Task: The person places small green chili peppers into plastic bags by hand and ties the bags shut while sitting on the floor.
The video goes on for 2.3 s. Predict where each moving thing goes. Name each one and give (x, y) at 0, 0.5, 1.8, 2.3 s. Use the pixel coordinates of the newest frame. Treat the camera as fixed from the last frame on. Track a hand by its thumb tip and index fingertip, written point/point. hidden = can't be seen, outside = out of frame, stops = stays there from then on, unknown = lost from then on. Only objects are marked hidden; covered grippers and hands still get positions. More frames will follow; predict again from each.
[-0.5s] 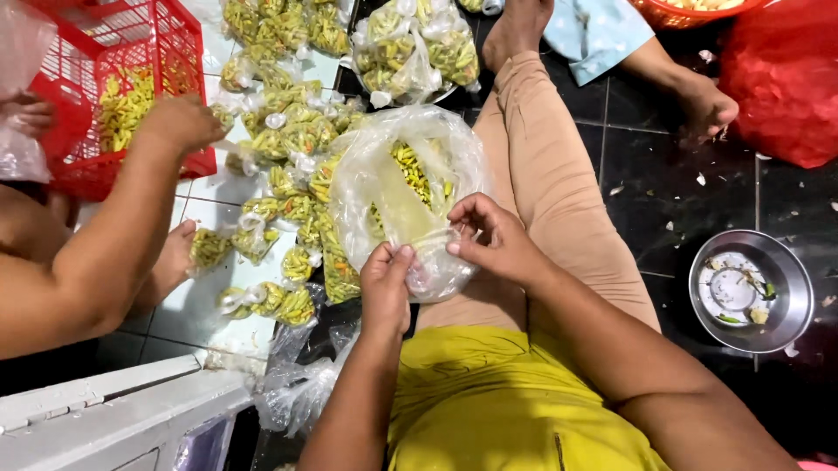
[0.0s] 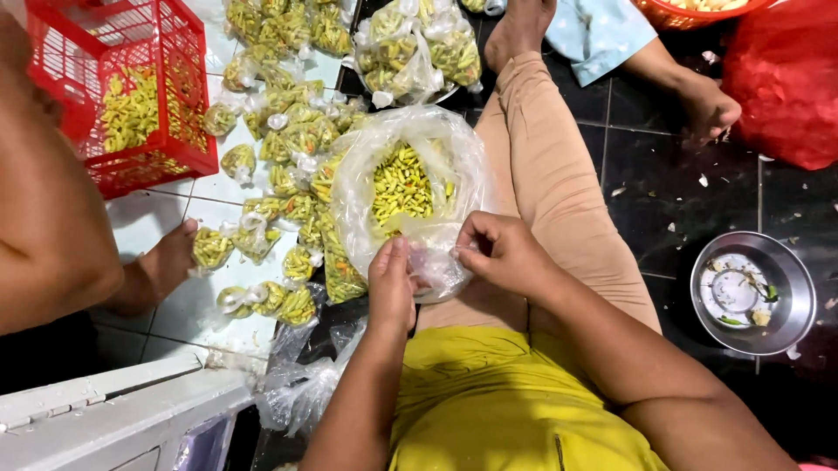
left hand: (400, 237)/(405, 243) (412, 254)/(410, 252) (380, 250)/(386, 262) (401, 260)/(405, 270)
right hand: (458, 258)/(463, 253) (451, 269)/(454, 256) (440, 271)/(431, 238) (451, 266)/(436, 244)

